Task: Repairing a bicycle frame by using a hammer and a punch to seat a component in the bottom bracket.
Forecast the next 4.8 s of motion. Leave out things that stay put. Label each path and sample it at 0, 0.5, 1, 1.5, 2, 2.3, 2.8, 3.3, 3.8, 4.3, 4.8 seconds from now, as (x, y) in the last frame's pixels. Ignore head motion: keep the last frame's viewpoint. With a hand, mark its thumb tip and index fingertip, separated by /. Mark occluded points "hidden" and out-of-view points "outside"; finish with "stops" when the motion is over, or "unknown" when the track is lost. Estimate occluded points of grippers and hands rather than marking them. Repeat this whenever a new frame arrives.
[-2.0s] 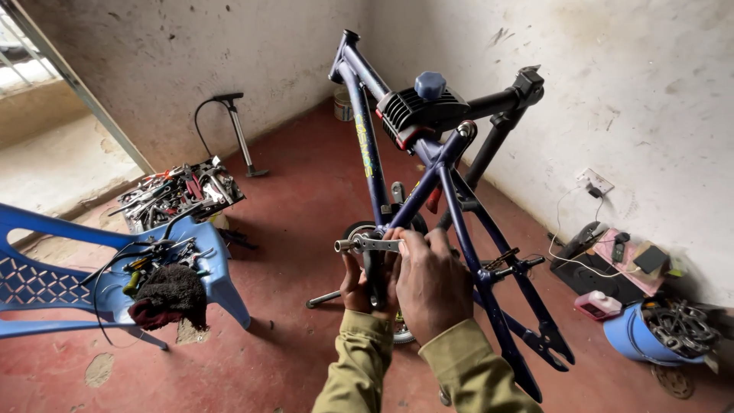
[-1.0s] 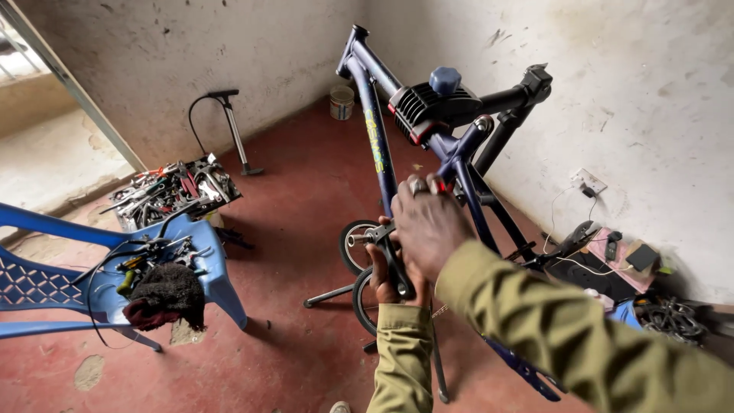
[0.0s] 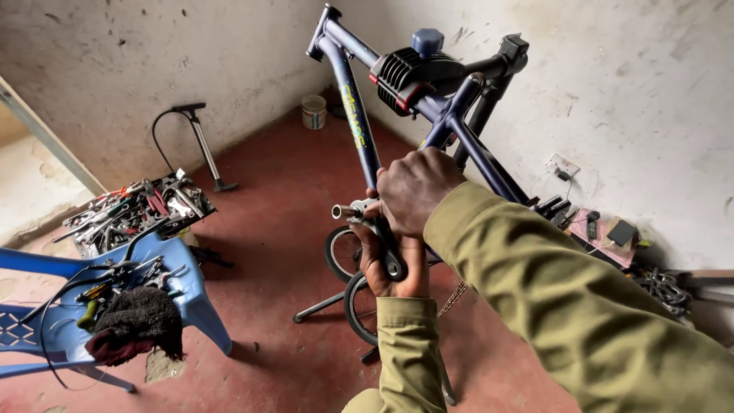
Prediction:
flat silver wrench with socket: (366, 206) (375, 201) (373, 211) (382, 205) (390, 217) (378, 227) (364, 222) (363, 246) stops
black crank arm: (388, 247) (390, 248) (387, 262) (381, 256) (371, 257) (356, 236) (345, 229) (327, 229) (340, 174) stops
dark blue bicycle frame: (436, 138) (435, 141) (440, 153) (437, 151) (442, 159) (437, 169) (427, 159) stops
left hand: (358, 216)/(360, 205) (359, 218)/(359, 206) (363, 224)/(361, 219) (357, 210)/(353, 211) (354, 214)/(381, 191) (367, 212)/(366, 218) (370, 199)/(351, 203) (347, 216)/(315, 209) (180, 297)/(189, 297) (81, 241)/(95, 241) (107, 161)/(123, 162)
right hand: (381, 197)/(395, 189) (375, 207)/(396, 173) (358, 209)/(395, 198) (356, 210)/(397, 196) (375, 203)/(401, 217) (377, 222)/(397, 254) (363, 244)/(352, 242) (385, 367)/(386, 363) (258, 386)/(264, 394) (111, 268)/(108, 279) (133, 182)/(133, 187)

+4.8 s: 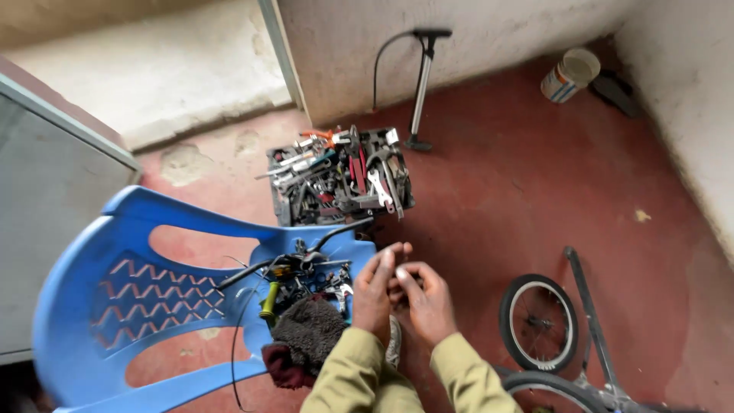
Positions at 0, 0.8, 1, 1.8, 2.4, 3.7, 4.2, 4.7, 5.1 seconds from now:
steel claw hammer: (390, 179) (391, 172) (390, 170) (439, 205) outside hidden hidden hidden hidden
left hand: (393, 255)/(405, 247) (400, 188)/(396, 194) (402, 186)/(396, 192) (443, 165)/(452, 163) outside unknown
right hand: (402, 274)/(397, 276) (403, 202)/(406, 213) (403, 190)/(403, 202) (445, 266)/(435, 277) outside unknown

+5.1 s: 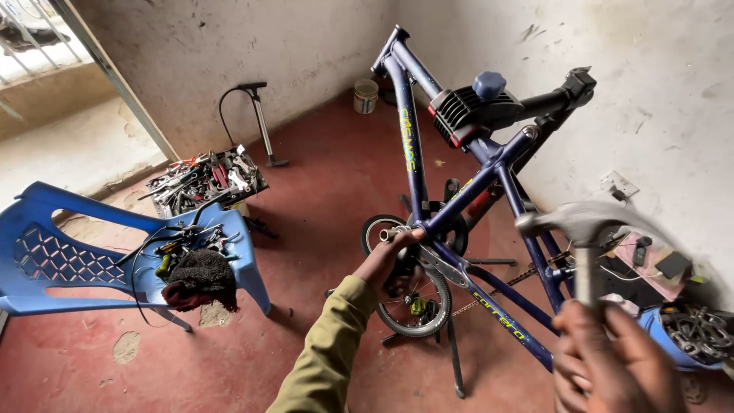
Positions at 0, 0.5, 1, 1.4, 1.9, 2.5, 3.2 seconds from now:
flat silver wrench with socket: (439, 266) (439, 266) (439, 266) (439, 266) (439, 266) (439, 266) (404, 248)
steel claw hammer: (586, 270) (510, 245) (493, 243) (470, 198) (435, 204) (528, 250) (470, 302)
black crank arm: (404, 264) (400, 270) (416, 273) (412, 276) (419, 276) (409, 277) (398, 269)
left hand: (422, 229)/(423, 257) (413, 227)/(424, 256) (406, 226)/(447, 237) (398, 234)/(441, 231) (396, 254)/(413, 224) (390, 243)/(424, 237) (411, 249)/(411, 260)
right hand: (572, 310)/(556, 326) (493, 268)/(482, 285) (475, 262)/(470, 241) (462, 223)/(465, 208) (436, 219)/(439, 211) (509, 271)/(502, 262) (469, 322)/(477, 291)

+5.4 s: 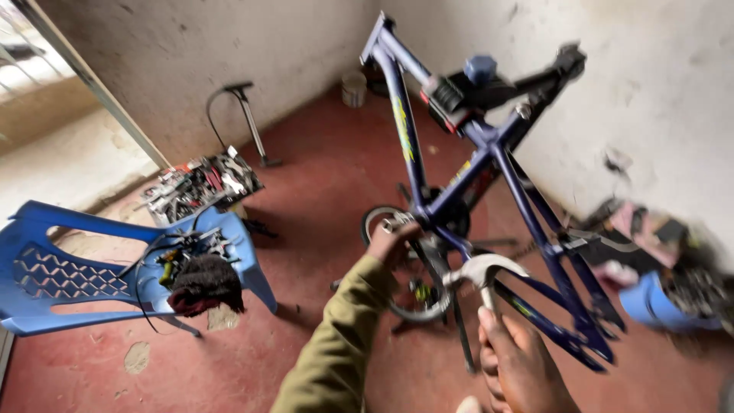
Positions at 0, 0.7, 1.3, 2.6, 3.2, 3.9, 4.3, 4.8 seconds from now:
steel claw hammer: (490, 298) (505, 287) (550, 261) (318, 284) (207, 294) (199, 273) (197, 268) (200, 274)
left hand: (417, 221)/(407, 234) (412, 222)/(414, 235) (422, 223)/(418, 233) (262, 272)/(300, 257) (175, 299)/(175, 288) (182, 279)/(173, 280) (182, 273)/(172, 276) (249, 229)/(248, 224)
right hand: (491, 313)/(490, 341) (502, 321)/(497, 335) (564, 320)/(566, 330) (323, 308)/(313, 287) (242, 299)/(251, 308) (218, 268)/(219, 264) (204, 265)/(205, 259) (238, 234)/(238, 227)

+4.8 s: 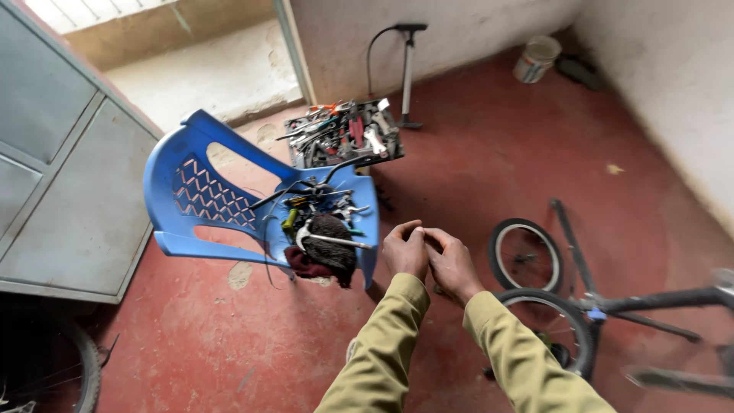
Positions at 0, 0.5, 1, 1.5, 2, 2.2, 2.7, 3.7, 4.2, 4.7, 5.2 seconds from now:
flat silver wrench with socket: (686, 360) (686, 360) (691, 362) (715, 380) outside outside (659, 366) outside (664, 395) (645, 378) (659, 361)
black crank arm: outside outside (728, 371) (732, 401) (714, 391) (725, 399) outside (654, 396) outside (702, 397) outside
left hand: (419, 230)/(418, 223) (693, 314)/(698, 283) outside outside outside outside outside (682, 378)/(689, 360) (695, 385)/(726, 384) outside/(698, 397) outside
right hand: (417, 243)/(414, 230) outside/(702, 351) outside outside outside outside outside outside outside outside outside

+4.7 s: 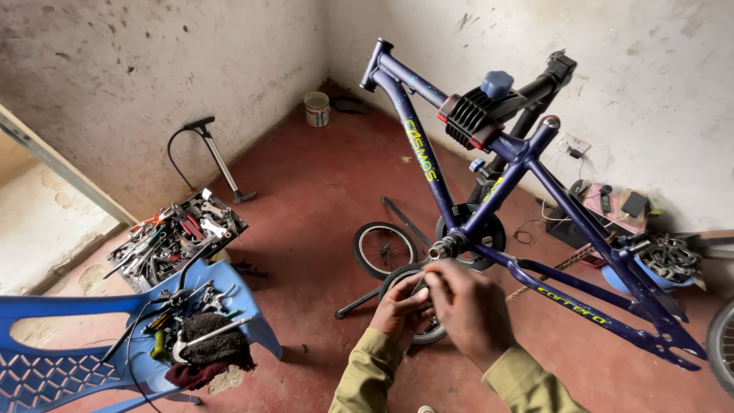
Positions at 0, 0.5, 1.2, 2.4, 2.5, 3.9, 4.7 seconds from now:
flat silver wrench with socket: (420, 283) (432, 269) (438, 265) (425, 273) (421, 274) (456, 272) (415, 248)
black crank arm: (427, 275) (445, 276) (452, 270) (446, 293) (445, 292) (448, 286) (453, 295)
left hand: (428, 295)/(429, 276) (436, 283)/(433, 280) (431, 274)/(440, 274) (414, 265)/(427, 272) (403, 259)/(427, 269) (430, 254)/(455, 271) (387, 273)/(447, 257)
right hand: (431, 276)/(428, 275) (443, 280)/(456, 270) (445, 277)/(441, 276) (427, 270)/(425, 243) (428, 269)/(425, 243) (466, 306)/(463, 283) (429, 255)/(455, 221)

